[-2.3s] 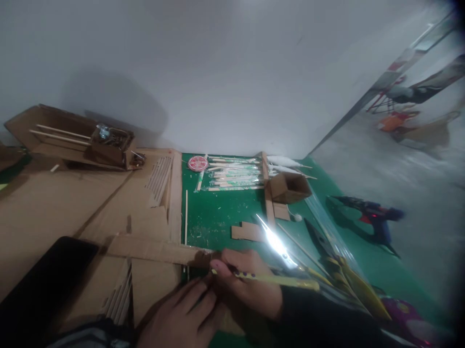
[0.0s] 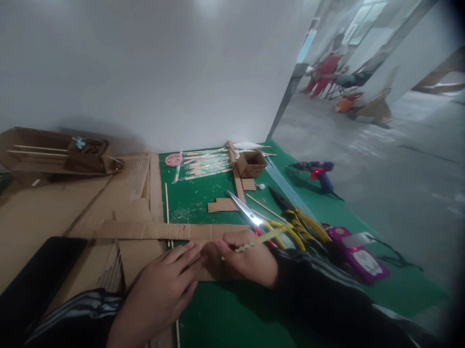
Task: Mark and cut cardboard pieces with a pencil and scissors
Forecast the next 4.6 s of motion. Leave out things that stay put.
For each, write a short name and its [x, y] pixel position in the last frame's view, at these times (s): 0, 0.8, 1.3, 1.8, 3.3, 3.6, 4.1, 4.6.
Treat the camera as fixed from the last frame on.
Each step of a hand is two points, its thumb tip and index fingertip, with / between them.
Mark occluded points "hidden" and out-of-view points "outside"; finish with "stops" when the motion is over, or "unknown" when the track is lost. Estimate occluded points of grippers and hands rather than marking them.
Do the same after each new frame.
yellow patterned pencil: [263, 238] [309, 235] [282, 307] [268, 291] [240, 281] [241, 283] [253, 284] [249, 283]
cardboard sheet with long narrow strip: [203, 236] [203, 236] [211, 250] [197, 222] [191, 221] [192, 221] [197, 220] [199, 219]
small cardboard square: [204, 265] [198, 277] [187, 297] [187, 297] [209, 243] [208, 243] [212, 243] [213, 244]
rectangular cardboard piece: [141, 261] [141, 261] [141, 261] [144, 279] [142, 233] stops
left hand: [193, 276]/[209, 260] [184, 294]/[201, 277] [188, 237]/[196, 221] [176, 214]/[179, 216] [196, 263]/[202, 256] [189, 260]/[202, 254] [203, 260]/[210, 251] [205, 258]/[211, 249]
right hand: [218, 242]/[234, 261] [244, 212]/[242, 230] [273, 269]/[255, 259] [268, 259]/[253, 256] [233, 259]/[218, 240] [232, 259]/[219, 242] [244, 260]/[222, 237] [238, 255]/[222, 239]

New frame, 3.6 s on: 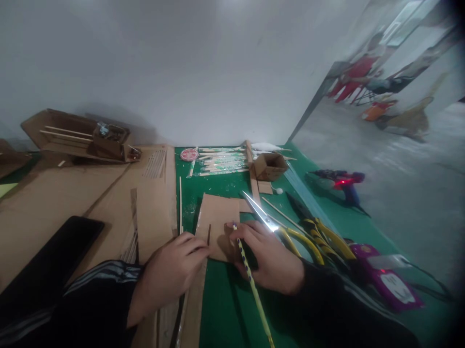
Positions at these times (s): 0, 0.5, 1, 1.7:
yellow patterned pencil: [254, 288] [267, 291] [262, 289] [258, 288]
left hand: [201, 257]/[214, 252] [215, 259]/[222, 251] [217, 257]/[224, 249] [215, 260]/[226, 255]
right hand: [244, 262]/[233, 243] [257, 265]/[237, 238] [251, 259]/[236, 241] [251, 258]/[236, 240]

